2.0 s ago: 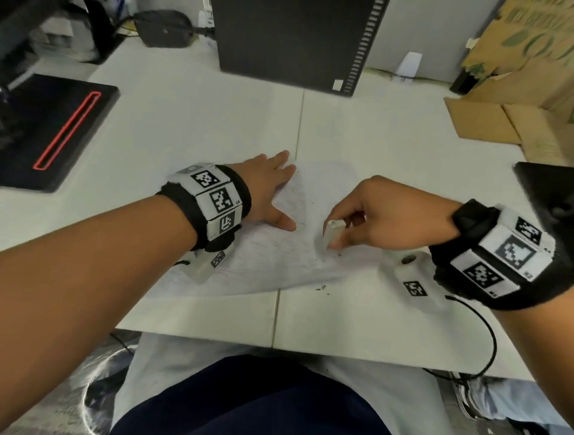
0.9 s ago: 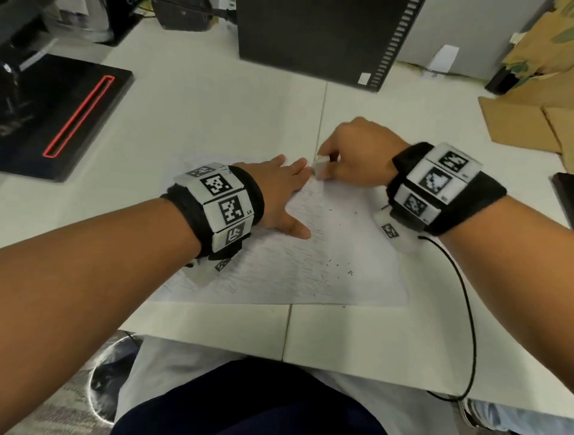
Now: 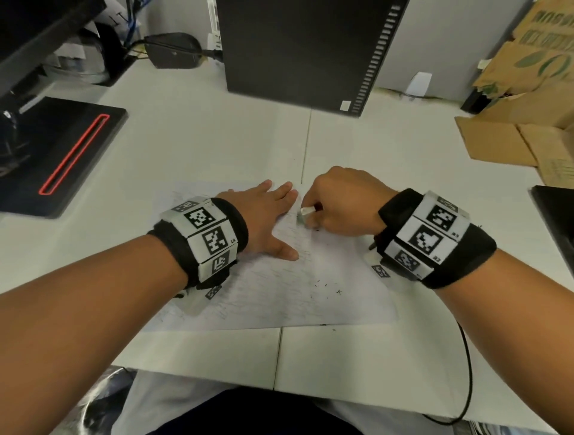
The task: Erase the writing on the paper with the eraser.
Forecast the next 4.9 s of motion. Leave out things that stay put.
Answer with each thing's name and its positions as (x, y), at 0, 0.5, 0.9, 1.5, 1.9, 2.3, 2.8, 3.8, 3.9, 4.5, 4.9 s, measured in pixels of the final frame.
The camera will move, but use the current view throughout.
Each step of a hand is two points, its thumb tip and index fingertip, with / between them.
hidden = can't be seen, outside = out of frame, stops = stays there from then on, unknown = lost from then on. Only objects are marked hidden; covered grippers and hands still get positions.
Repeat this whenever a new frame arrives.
white eraser: (305, 214) (311, 217) (304, 198) (310, 225) (308, 188) (315, 221) (315, 230) (319, 286) (320, 278) (315, 272) (321, 300)
sheet of paper with pencil writing: (274, 258) (273, 255) (272, 254) (275, 253) (274, 250) (275, 250) (272, 249) stops
right hand: (306, 216)/(317, 218) (309, 221)/(317, 225) (302, 204)/(311, 205) (306, 230)/(308, 232) (305, 198)/(314, 197) (309, 230)/(317, 230) (309, 239)/(319, 240) (317, 290)/(319, 290) (314, 278)/(322, 281) (310, 277)/(318, 280) (315, 302)/(319, 303)

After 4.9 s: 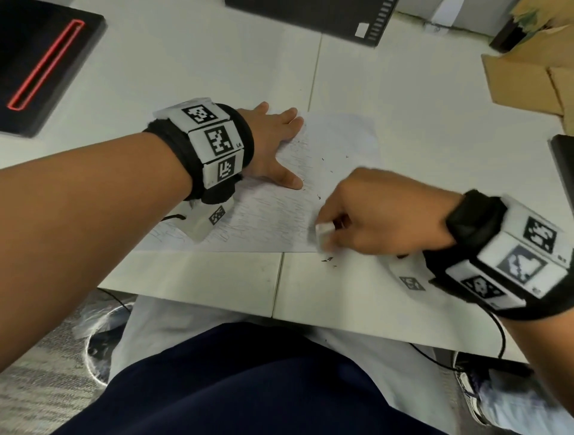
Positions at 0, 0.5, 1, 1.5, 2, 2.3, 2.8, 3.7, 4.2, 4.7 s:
white eraser: (324, 235) (326, 232) (325, 114) (304, 110) (303, 106) (310, 142) (311, 149) (297, 116) (302, 125) (305, 146)
left hand: (302, 186)/(299, 117) (304, 186)/(299, 117) (294, 183)/(285, 109) (294, 193)/(288, 119) (296, 192)/(290, 117) (295, 191)/(289, 116) (294, 191)/(287, 117) (291, 194)/(282, 119) stops
right hand: (318, 236)/(321, 238) (320, 236)/(329, 242) (319, 123)/(326, 123) (302, 118)/(303, 117) (301, 115)/(304, 114) (306, 149)/(311, 152) (307, 154)/(303, 148) (296, 123)/(305, 129) (300, 134)/(306, 137) (299, 156)/(306, 157)

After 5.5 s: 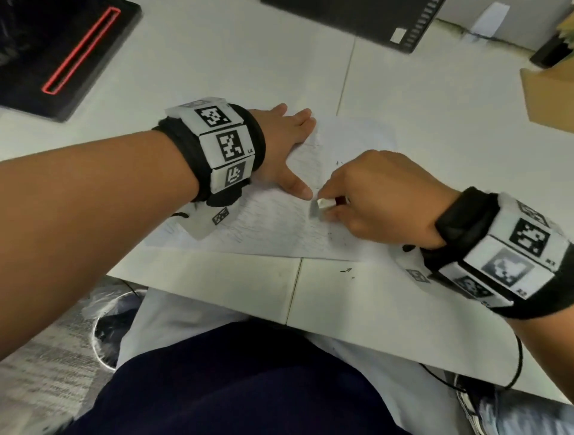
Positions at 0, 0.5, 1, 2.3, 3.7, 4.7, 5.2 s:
white eraser: (325, 204) (322, 199) (327, 201) (322, 111) (329, 157) (332, 137) (331, 136)
sheet of paper with pencil writing: (285, 187) (286, 186) (285, 185) (291, 195) (289, 195) (289, 185) (292, 171)
right hand: (321, 209)/(322, 213) (319, 201)/(325, 205) (322, 204)/(331, 206) (322, 115)/(328, 123) (320, 163)/(325, 165) (328, 146)/(346, 152) (332, 140)/(342, 146)

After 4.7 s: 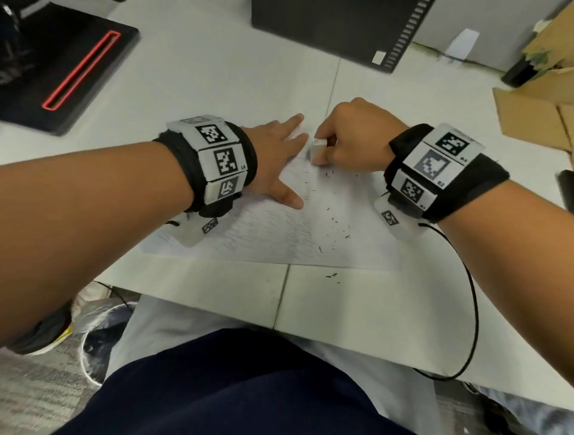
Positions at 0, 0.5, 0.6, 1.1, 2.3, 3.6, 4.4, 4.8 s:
white eraser: (317, 150) (317, 149) (316, 174) (314, 172) (313, 213) (321, 188) (339, 155) (317, 145)
sheet of paper with pencil writing: (278, 196) (280, 182) (280, 182) (279, 174) (277, 174) (277, 178) (273, 198) (280, 212)
left hand: (303, 206)/(302, 134) (299, 215)/(303, 138) (298, 216)/(302, 140) (305, 212)/(304, 133) (302, 211)/(300, 133) (301, 215)/(300, 136) (294, 210)/(292, 142) (298, 226)/(303, 149)
right hand: (315, 159)/(330, 163) (317, 153)/(328, 159) (315, 179)/(325, 184) (306, 177)/(319, 180) (310, 216)/(319, 217) (312, 199)/(314, 198) (330, 164)/(340, 169) (314, 151)/(321, 153)

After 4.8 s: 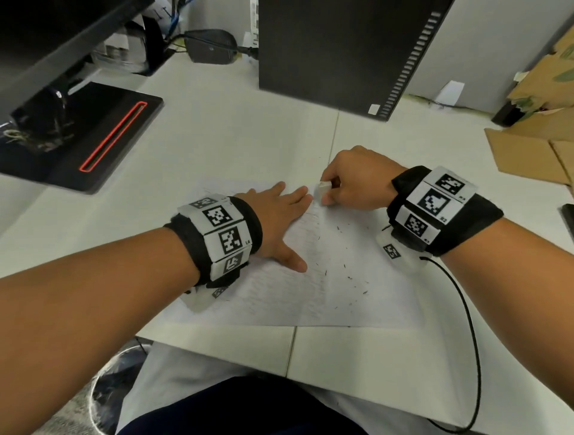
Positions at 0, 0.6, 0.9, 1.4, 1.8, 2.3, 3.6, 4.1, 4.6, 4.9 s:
white eraser: (322, 191) (318, 183) (324, 225) (318, 201) (317, 191) (320, 199) (319, 178) (321, 217) (322, 237) (318, 248)
sheet of paper with pencil writing: (290, 256) (294, 253) (296, 254) (294, 253) (293, 250) (294, 247) (293, 245) (292, 244) (291, 240) (291, 239)
left hand: (307, 269)/(309, 195) (309, 267)/(311, 193) (308, 267)/(310, 193) (308, 266)/(309, 192) (308, 264)/(311, 192) (307, 262)/(310, 190) (308, 260)/(310, 188) (306, 259)/(310, 187) (305, 256)/(308, 185) (303, 254)/(305, 183)
right hand: (320, 198)/(326, 198) (316, 190)/(322, 190) (322, 229)/(319, 231) (316, 204)/(324, 206) (316, 196)/(328, 197) (316, 207)/(326, 207) (316, 188)/(325, 188) (314, 225)/(323, 228) (316, 245)/(323, 245) (317, 251)/(319, 253)

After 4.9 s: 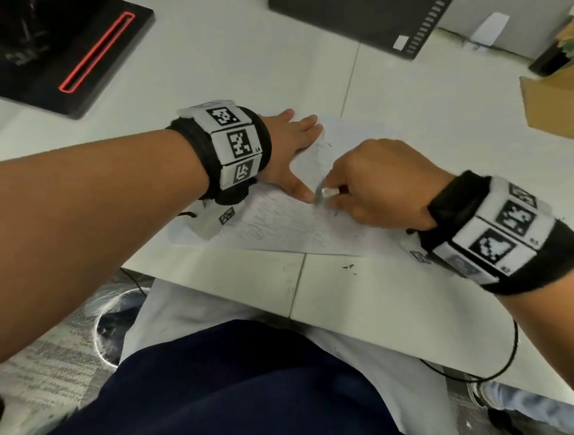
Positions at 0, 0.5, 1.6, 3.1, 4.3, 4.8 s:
white eraser: (328, 194) (329, 190) (325, 211) (329, 135) (327, 111) (325, 113)
right hand: (327, 196)/(328, 200) (328, 194)/(335, 197) (319, 214)/(323, 218) (323, 143)/(329, 143) (323, 120)/(344, 124) (321, 123)/(333, 126)

